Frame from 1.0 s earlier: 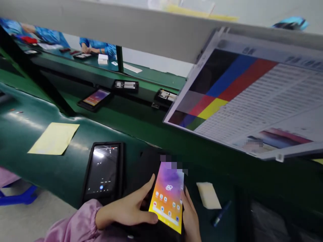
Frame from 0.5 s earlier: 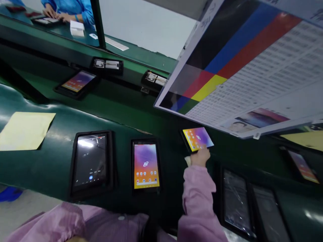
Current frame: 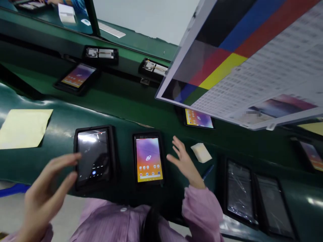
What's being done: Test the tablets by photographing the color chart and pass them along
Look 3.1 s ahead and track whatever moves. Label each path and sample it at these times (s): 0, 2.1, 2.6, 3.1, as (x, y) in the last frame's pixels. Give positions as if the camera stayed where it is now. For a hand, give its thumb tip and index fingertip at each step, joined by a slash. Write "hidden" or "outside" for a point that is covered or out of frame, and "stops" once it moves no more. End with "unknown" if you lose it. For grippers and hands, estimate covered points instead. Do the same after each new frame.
black tablet: (93, 157) (236, 179) (274, 154) hidden
left hand: (76, 171)/(71, 158) (166, 195)/(146, 158) (192, 220)/(169, 132) (180, 195)/(176, 169)
right hand: (168, 153)/(174, 136) (231, 180)/(213, 148) unknown

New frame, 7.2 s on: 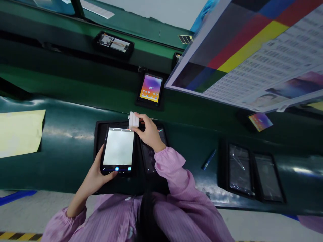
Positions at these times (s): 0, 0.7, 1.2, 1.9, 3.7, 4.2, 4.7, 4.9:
black tablet: (119, 149) (120, 150) (119, 148) (117, 150) (119, 117) (116, 84) (105, 88) (105, 88)
black tablet: (150, 89) (150, 89) (150, 89) (150, 89) (207, 98) (141, 133) (103, 152) (103, 155)
small white pad: (134, 120) (135, 122) (197, 141) (195, 142) (195, 144) stops
left hand: (117, 166)/(104, 144) (116, 169)/(103, 144) (116, 169)/(103, 143) (116, 171)/(103, 143) (116, 138)/(98, 121) (111, 109)/(107, 101) (73, 134)/(75, 126) (72, 139)/(77, 130)
right hand: (133, 128)/(134, 116) (136, 130)/(137, 115) (193, 145)/(200, 134) (189, 143)/(197, 134) (196, 108)/(197, 109) unknown

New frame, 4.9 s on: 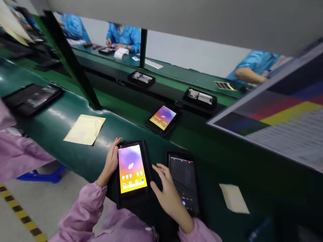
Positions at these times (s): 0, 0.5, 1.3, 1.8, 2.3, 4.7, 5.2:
right hand: (153, 181)/(151, 166) (139, 162)/(141, 150) (137, 158)/(139, 146) (145, 164)/(140, 148) (142, 165)/(140, 147) unknown

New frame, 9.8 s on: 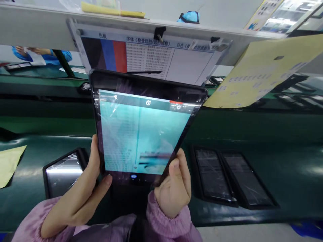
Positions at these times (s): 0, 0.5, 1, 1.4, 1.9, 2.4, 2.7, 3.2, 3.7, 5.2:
black tablet: (143, 131) (126, 171) stops
small white pad: hidden (161, 156) (157, 148) (146, 140) (142, 141) (141, 141) (141, 141) (160, 144) stops
right hand: (172, 157)/(165, 145) (147, 171)/(143, 162) (152, 149)/(158, 142) (145, 144)/(147, 136) (140, 147)/(141, 139) (140, 146)/(140, 140) (139, 146)/(140, 139) (157, 144)/(158, 137) (146, 157)/(144, 150) (144, 164)/(141, 156)

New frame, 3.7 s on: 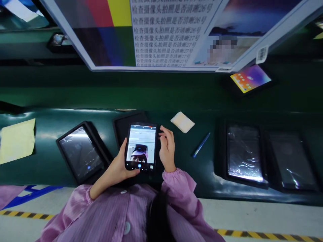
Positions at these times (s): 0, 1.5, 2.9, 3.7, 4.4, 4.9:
black tablet: (141, 147) (141, 147) (141, 147) (141, 148) (135, 147) (131, 132)
black tablet: (81, 153) (81, 153) (81, 153) (81, 153) (81, 153) (86, 157)
left hand: (138, 168)/(124, 138) (138, 167)/(125, 139) (138, 167)/(125, 139) (132, 155)/(125, 139) (115, 153)/(116, 142) (63, 144)/(57, 140)
right hand: (163, 136)/(160, 127) (161, 142)/(157, 133) (161, 140)/(157, 130) (162, 139)/(158, 128) (159, 144)/(161, 132) (133, 155)/(149, 132)

